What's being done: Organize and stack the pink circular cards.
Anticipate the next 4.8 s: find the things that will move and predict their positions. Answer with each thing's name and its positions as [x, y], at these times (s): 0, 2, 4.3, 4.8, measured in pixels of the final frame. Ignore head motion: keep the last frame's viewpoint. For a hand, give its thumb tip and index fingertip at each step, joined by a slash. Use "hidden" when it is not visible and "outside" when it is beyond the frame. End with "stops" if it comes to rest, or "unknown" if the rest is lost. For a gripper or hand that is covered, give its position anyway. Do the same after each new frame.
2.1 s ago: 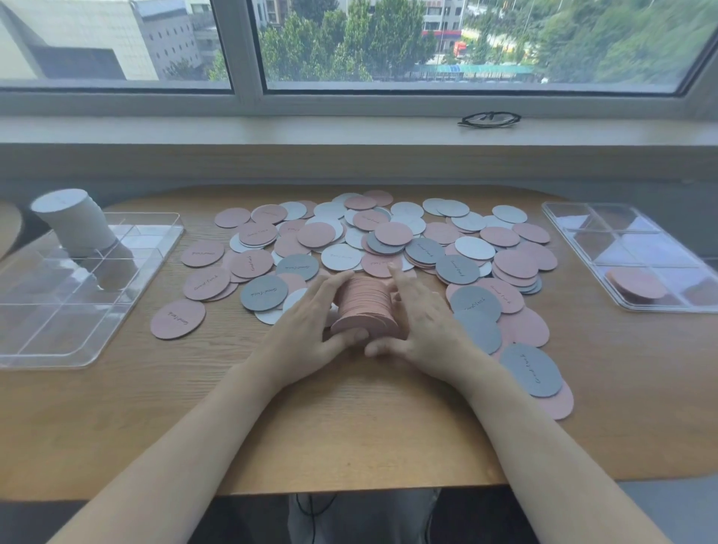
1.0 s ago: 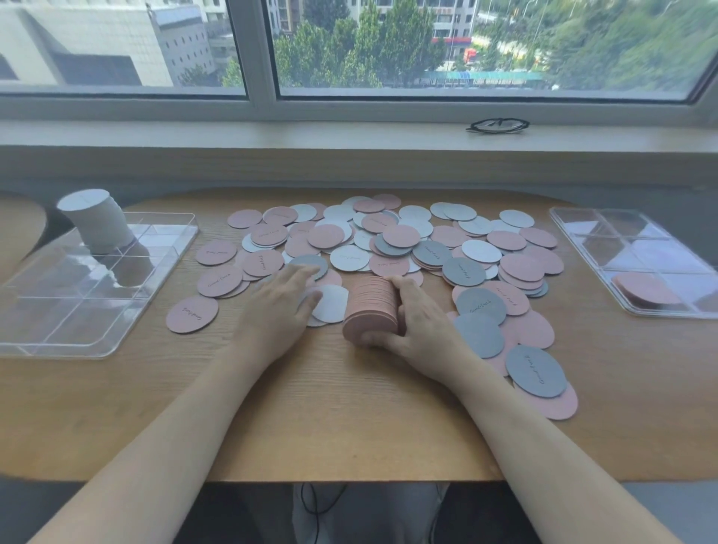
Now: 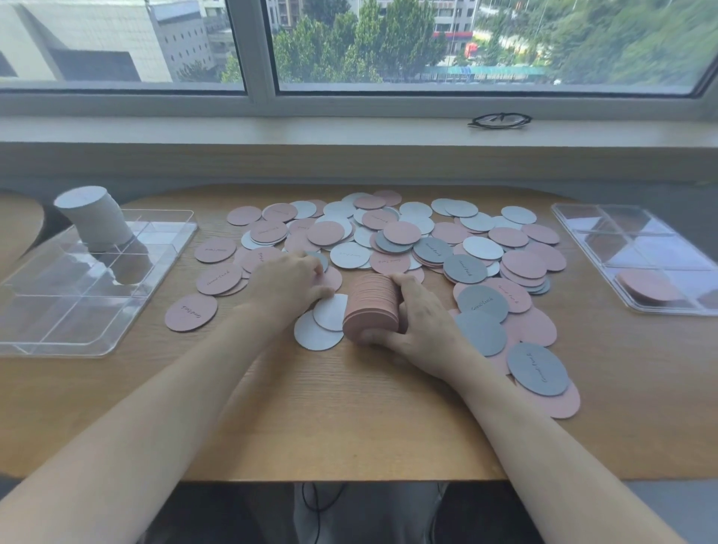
left hand: [335, 282]/[320, 266] [350, 272]/[343, 255] unknown

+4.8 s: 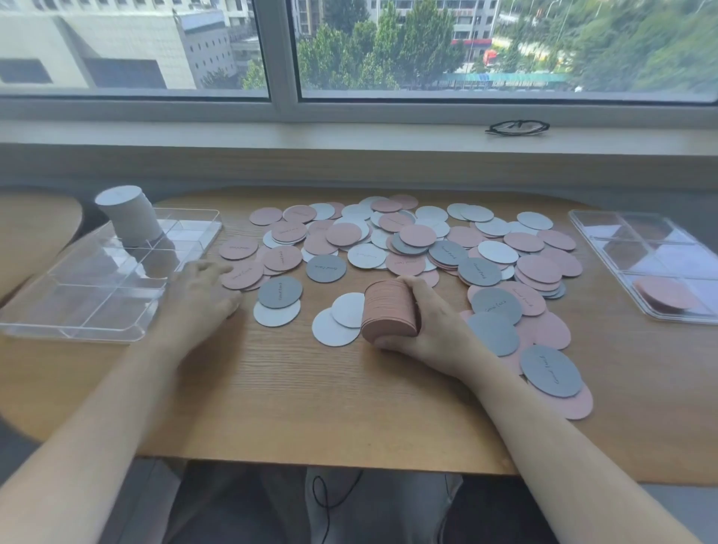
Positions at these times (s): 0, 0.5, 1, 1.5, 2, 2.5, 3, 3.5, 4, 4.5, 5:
pink round card: [220, 301] [222, 298] [224, 284] hidden hidden hidden hidden hidden hidden hidden hidden
pink round card: [242, 275] [227, 295] hidden hidden hidden hidden hidden hidden hidden hidden hidden
pink round card: [282, 258] [282, 258] [282, 258] [282, 258] [282, 258] [282, 258] [287, 254] [318, 255] hidden hidden hidden
left hand: [235, 294]/[228, 267] [223, 324]/[231, 285] [206, 271]/[209, 273] [360, 280]/[367, 281] [387, 292]/[374, 260] [283, 273]/[286, 255] [285, 260]/[287, 256] [299, 238]/[305, 244] [374, 280]/[382, 264] [307, 267]/[311, 254] [248, 281]/[244, 253]
right hand: [374, 344]/[394, 279] [374, 344]/[396, 278] [375, 347]/[392, 281] [373, 352]/[395, 268] [374, 343]/[403, 264] [375, 347]/[392, 278] [375, 347]/[392, 277] stops

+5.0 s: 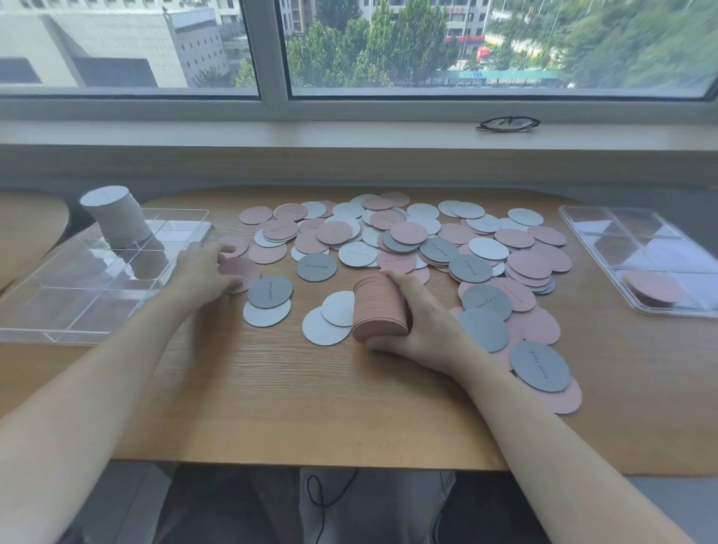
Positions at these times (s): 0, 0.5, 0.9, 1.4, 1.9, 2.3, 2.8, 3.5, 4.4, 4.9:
pink round card: [239, 274] [358, 273] hidden hidden hidden hidden hidden hidden hidden hidden
pink round card: [396, 261] [396, 261] [396, 261] [396, 261] [396, 261] [402, 257] [412, 258] [360, 252] [389, 273] hidden
pink round card: [408, 232] [408, 232] [408, 232] [408, 232] [408, 232] [423, 238] [432, 241] [413, 243] stops
dark gray round card: [398, 243] [398, 243] [398, 243] [398, 243] [398, 243] [414, 247] [425, 247] [379, 230] [360, 248] [360, 248]
left hand: [238, 281]/[233, 253] [350, 267]/[354, 261] [369, 286]/[367, 266] [379, 269]/[385, 259] [398, 271]/[387, 229] [405, 272]/[399, 230] [408, 251]/[412, 240] [346, 235]/[359, 229] [374, 271]/[371, 273] unknown
right hand: [365, 343]/[382, 269] [364, 344]/[386, 264] [364, 343]/[388, 266] [375, 349]/[393, 277] [373, 349]/[389, 278] [372, 349]/[389, 277] [373, 350]/[388, 277] [374, 350]/[389, 276] [373, 347]/[401, 256] unknown

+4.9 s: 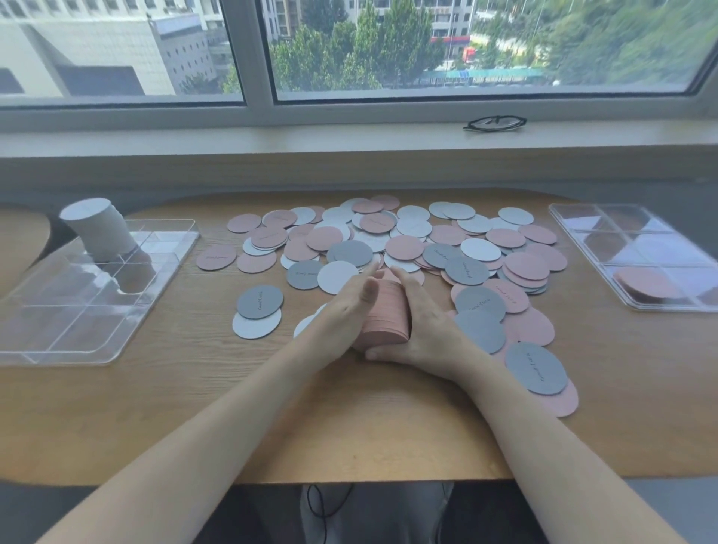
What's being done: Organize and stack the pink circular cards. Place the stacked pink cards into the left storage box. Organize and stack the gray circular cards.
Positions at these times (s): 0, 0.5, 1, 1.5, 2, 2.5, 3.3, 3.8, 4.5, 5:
stack of pink round cards: [381, 314] [380, 311] [374, 314] [370, 310] [205, 257] [48, 246] [44, 258] [54, 262] stops
light gray round card: [256, 323] [256, 323] [256, 323] [256, 323] [256, 323] [256, 323] [256, 323] [256, 323] [270, 314] [284, 322]
light gray round card: [311, 330] [311, 330] [311, 330] [311, 330] [311, 330] [311, 330] [311, 330] [311, 330] [313, 331] [318, 349]

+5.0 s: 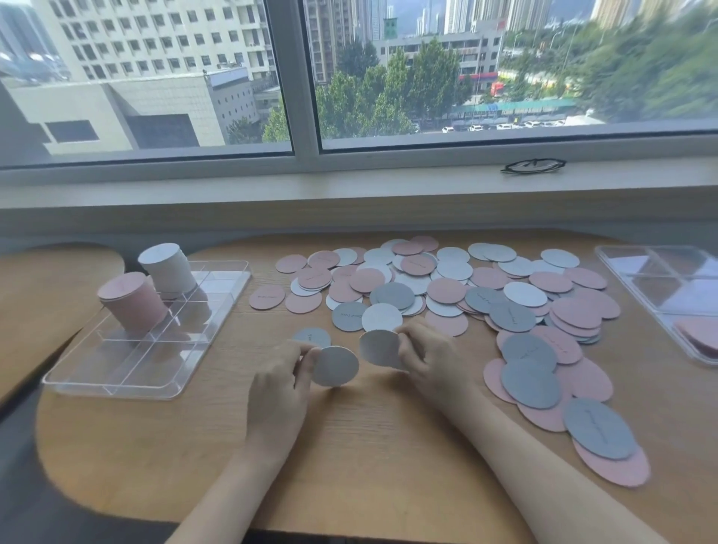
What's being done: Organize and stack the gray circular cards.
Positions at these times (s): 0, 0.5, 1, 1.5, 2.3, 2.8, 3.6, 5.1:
dark gray round card: [351, 316] [351, 316] [351, 316] [351, 316] [351, 316] [352, 317] [352, 318] [355, 348]
light gray round card: [333, 366] [364, 368] hidden hidden hidden hidden hidden hidden
light gray round card: [366, 395] [373, 417] [367, 407] [354, 393] [374, 351] hidden hidden hidden
light gray round cards: [383, 348] [367, 368] [370, 361] [385, 351] [377, 351] [414, 331] [408, 327] [401, 329]
left hand: [313, 351]/[317, 359] [360, 386]/[356, 354] [370, 420]/[352, 331] [356, 405]/[352, 345] [365, 352]/[368, 347] [386, 330]/[368, 308] [352, 320]/[349, 312] [325, 289]/[304, 275]
right hand: [404, 338]/[395, 345] [388, 353]/[371, 348] [388, 354]/[378, 342] [400, 345]/[390, 332] [388, 354]/[373, 336] [427, 326]/[417, 312] [418, 326]/[410, 310] [411, 328]/[407, 313]

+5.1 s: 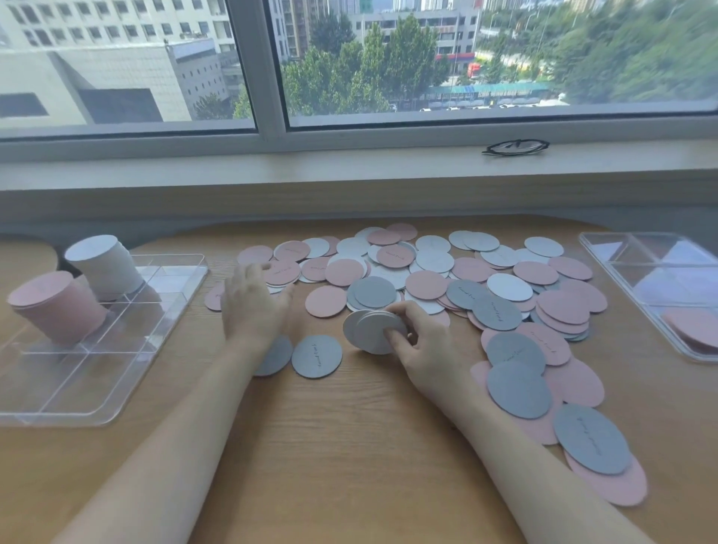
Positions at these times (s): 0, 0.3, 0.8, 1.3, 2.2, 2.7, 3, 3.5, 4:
light gray round cards: [377, 332] [377, 332] [377, 331] [378, 332] [376, 335] [376, 333] [367, 345] [362, 346] [332, 338]
pair of light gray round cards: hidden hidden [276, 266] [278, 320] [294, 338] [348, 339] hidden hidden hidden
left hand: [292, 287]/[267, 270] [297, 284]/[280, 266] [276, 260]/[271, 265] [264, 307]/[256, 274] [284, 325]/[276, 293] [352, 315]/[350, 319] [358, 329]/[361, 333] [359, 358]/[363, 340] [326, 350]/[321, 339]
right hand: [388, 331]/[383, 314] [388, 331]/[383, 314] [388, 329]/[383, 314] [389, 330]/[384, 314] [388, 333]/[383, 317] [388, 331]/[386, 314] [375, 344]/[368, 322] [376, 340]/[367, 330] [360, 312]/[372, 280]

